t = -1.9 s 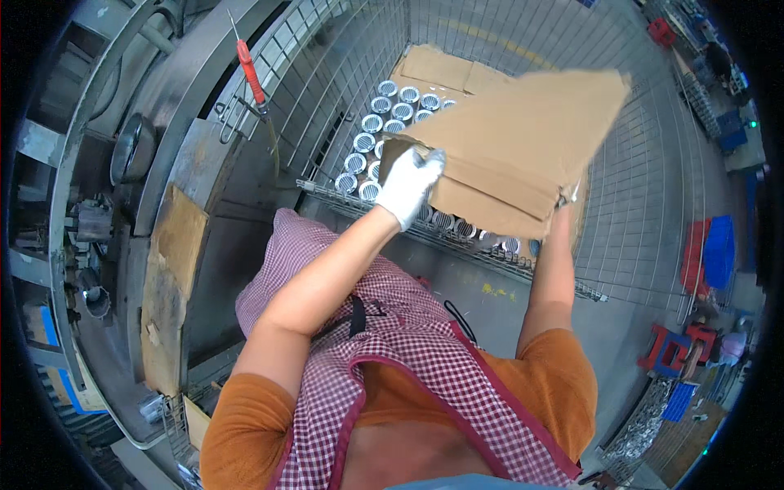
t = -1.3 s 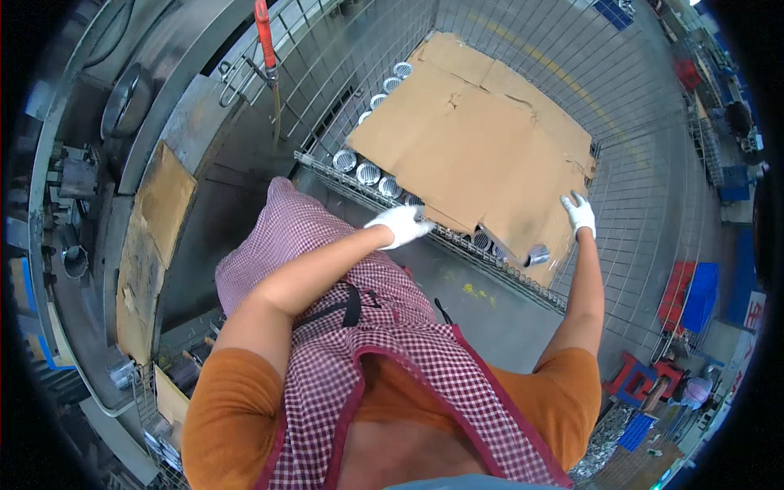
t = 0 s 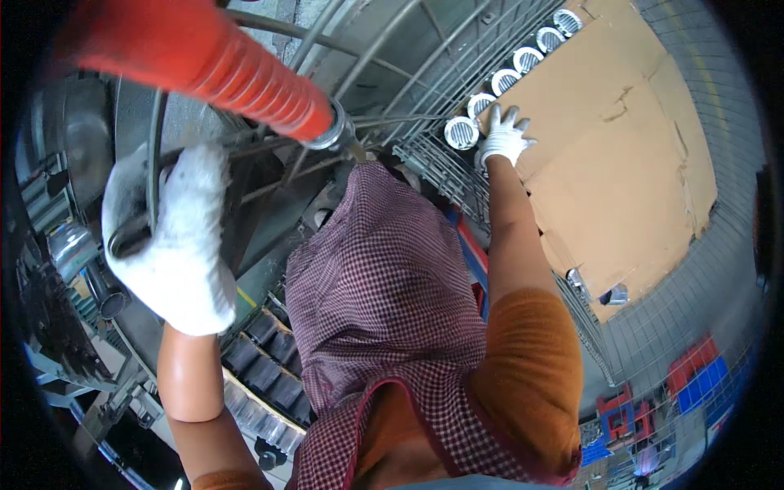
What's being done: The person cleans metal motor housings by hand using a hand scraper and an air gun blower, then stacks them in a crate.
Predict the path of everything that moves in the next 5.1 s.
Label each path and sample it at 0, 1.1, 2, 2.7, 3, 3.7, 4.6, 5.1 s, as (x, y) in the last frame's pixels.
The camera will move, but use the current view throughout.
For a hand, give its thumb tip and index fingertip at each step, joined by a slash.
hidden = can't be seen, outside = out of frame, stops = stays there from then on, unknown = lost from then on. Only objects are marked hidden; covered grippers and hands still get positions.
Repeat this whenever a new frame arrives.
brown cardboard sheet: (594, 159) (588, 180) (306, 408) stops
left hand: (198, 159)/(174, 147) (248, 125)/(230, 108) (212, 321)/(177, 281) (181, 287)/(183, 281) (181, 291)/(186, 286) stops
right hand: (486, 137)/(498, 107) (456, 143)/(459, 136) (518, 226)/(531, 207) (207, 77)/(178, 22) outside outside outside outside

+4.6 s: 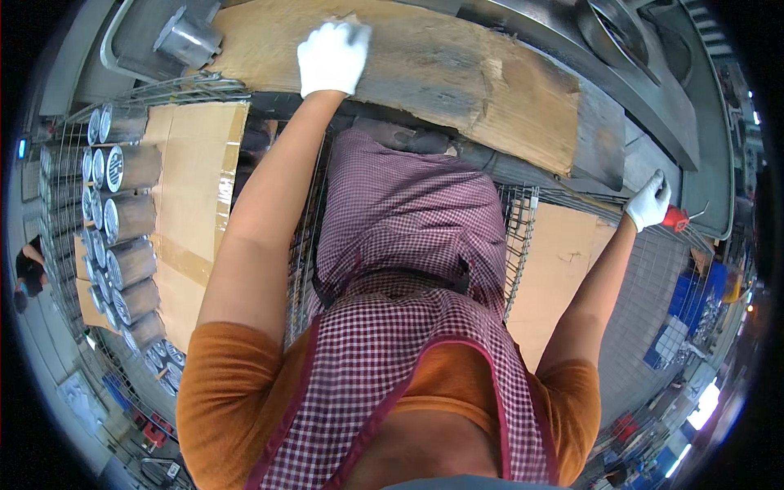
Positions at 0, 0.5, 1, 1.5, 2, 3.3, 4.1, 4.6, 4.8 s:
metal motor housing: outside outside outside outside outside (471, 46) stops
metal motor housing: (189, 39) (189, 39) (189, 39) (189, 39) (189, 39) (189, 39) outside outside outside
left hand: (368, 31)/(348, 33) (360, 32)/(342, 32) (363, 31)/(345, 36) (369, 37)/(354, 42) (352, 15)/(348, 21) outside outside outside outside
right hand: (659, 172)/(659, 175) (657, 165)/(658, 169) (655, 175)/(656, 175) (589, 64)/(595, 53) outside outside outside (561, 76)/(567, 76) (616, 155)/(623, 153)

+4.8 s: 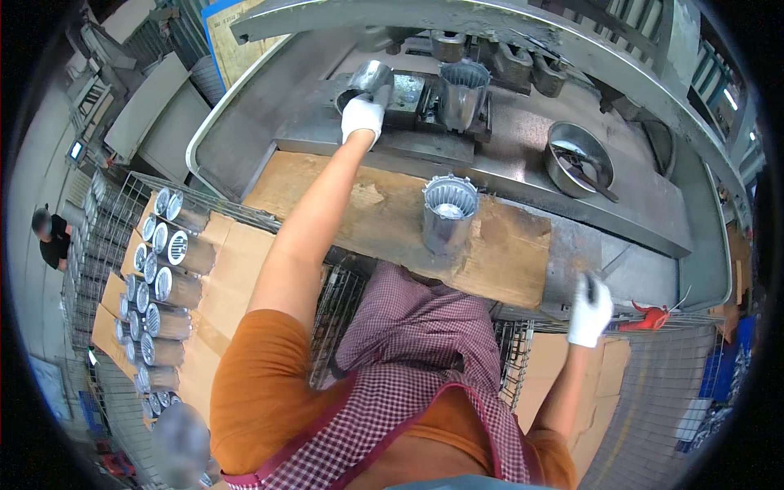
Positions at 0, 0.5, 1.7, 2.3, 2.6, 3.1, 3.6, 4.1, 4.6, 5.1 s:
metal motor housing: (448, 214) (448, 214) (483, 235) (482, 235) (466, 233) (449, 217) stops
red air blow gun: (649, 320) (653, 317) (512, 286) (520, 278) (523, 281) (654, 313) (649, 319) stops
dark-handled brush: (588, 180) (588, 180) (588, 180) (588, 180) (588, 180) (588, 180) (593, 182) (594, 182) (565, 182) (434, 90)
left hand: (390, 87)/(373, 99) (391, 104)/(372, 107) (491, 253)/(492, 215) (494, 250)/(493, 218) (482, 255)/(467, 216) (442, 210)/(418, 172) (371, 182)/(364, 178) (374, 181)/(368, 178) (378, 181)/(373, 180) (377, 182)/(374, 180)
right hand: (583, 278)/(591, 274) (650, 301)/(664, 308) (492, 299)/(505, 285) (505, 290)/(527, 286) (504, 289)/(519, 278) (651, 298)/(662, 302) (600, 196)/(616, 186) (597, 203)/(605, 195) (568, 206)/(579, 187) (425, 99)/(433, 94)

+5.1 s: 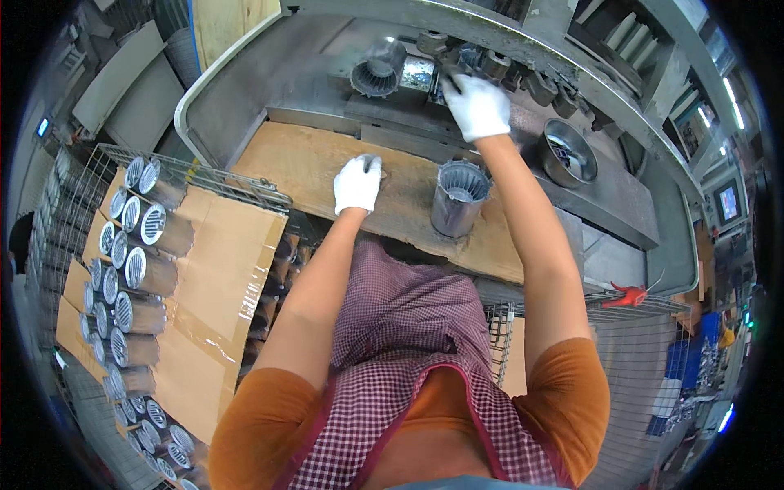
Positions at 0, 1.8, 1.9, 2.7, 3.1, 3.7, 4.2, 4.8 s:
metal motor housing: (459, 198) (545, 289) (554, 294) (530, 340) (503, 318) stops
dark-handled brush: (450, 73) hidden hidden hidden hidden hidden (571, 161) (571, 161)
left hand: (377, 159)/(371, 158) (516, 308)/(526, 284) (523, 313)/(533, 290) (610, 293)/(609, 281) (605, 292)/(605, 282) (600, 293)/(601, 289) (503, 262)/(497, 254) (170, 203)/(162, 206)
right hand: (444, 80)/(450, 78) (559, 291)/(548, 268) (571, 307)/(549, 270) (516, 342)/(535, 337) (488, 328)/(504, 311) (546, 332)/(550, 332) (607, 247)/(609, 249) (611, 244)/(615, 251)

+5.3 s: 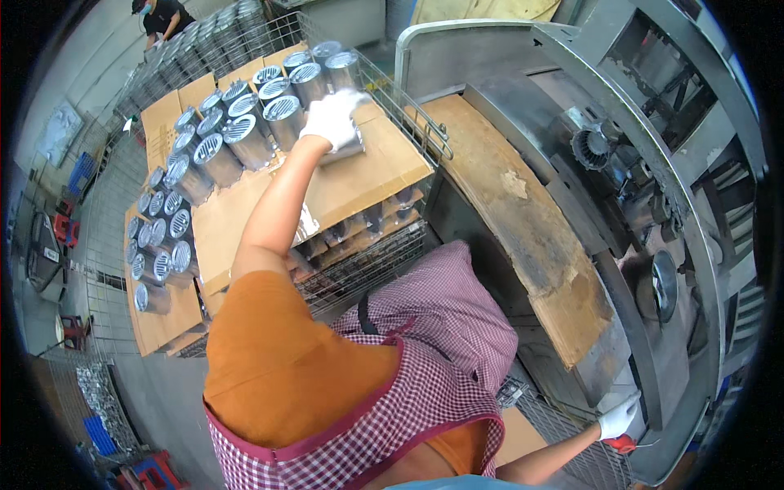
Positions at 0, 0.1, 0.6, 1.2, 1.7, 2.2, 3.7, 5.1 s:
metal motor housing: (343, 138) (343, 137) (414, 105) (476, 117) (475, 107) stops
metal motor housing: (285, 122) (285, 122) (285, 122) (285, 122) (286, 120) (323, 122) (489, 145) (489, 145)
left hand: (355, 124)/(359, 108) (356, 137)/(364, 124) (420, 72)/(391, 76) (492, 110)/(482, 99) (307, 130)/(310, 122) (342, 117)/(324, 97) (526, 198)/(525, 180) (520, 195)/(528, 172)
right hand: (637, 394)/(634, 403) (637, 394)/(634, 403) (636, 394)/(633, 403) (639, 394)/(638, 402) (639, 393)/(637, 403) (636, 397)/(635, 405) (629, 394)/(617, 403) (627, 390)/(614, 398)

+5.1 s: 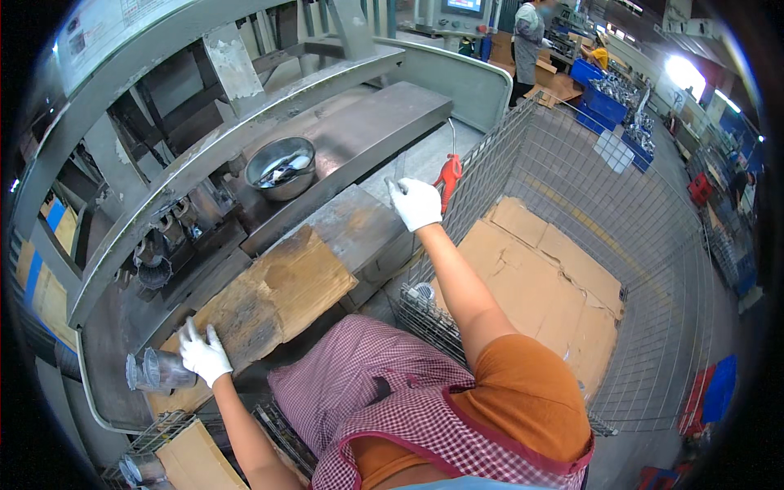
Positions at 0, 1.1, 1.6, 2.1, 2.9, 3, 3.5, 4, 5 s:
metal motor housing: (206, 208) (206, 208) (206, 208) (206, 208) (206, 208) (201, 197) (235, 293) (241, 308) (241, 308)
metal motor housing: (153, 266) (153, 266) (153, 266) (153, 266) (153, 266) (153, 266) (147, 264) (151, 255) (179, 216)
left hand: (211, 332)/(190, 322) (206, 327)/(186, 319) (213, 327)/(191, 319) (214, 324)/(196, 319) (223, 325)/(216, 324) (223, 325)/(216, 324) (176, 268)/(164, 276) (161, 263)/(158, 269) (165, 342)/(169, 360)
right hand: (389, 183)/(401, 194) (388, 184)/(399, 194) (402, 178)/(412, 178) (404, 171)/(417, 177) (220, 199)/(225, 187) (200, 198)/(210, 183) (223, 300)/(230, 289) (216, 272)/(226, 253) (200, 245)/(213, 235)

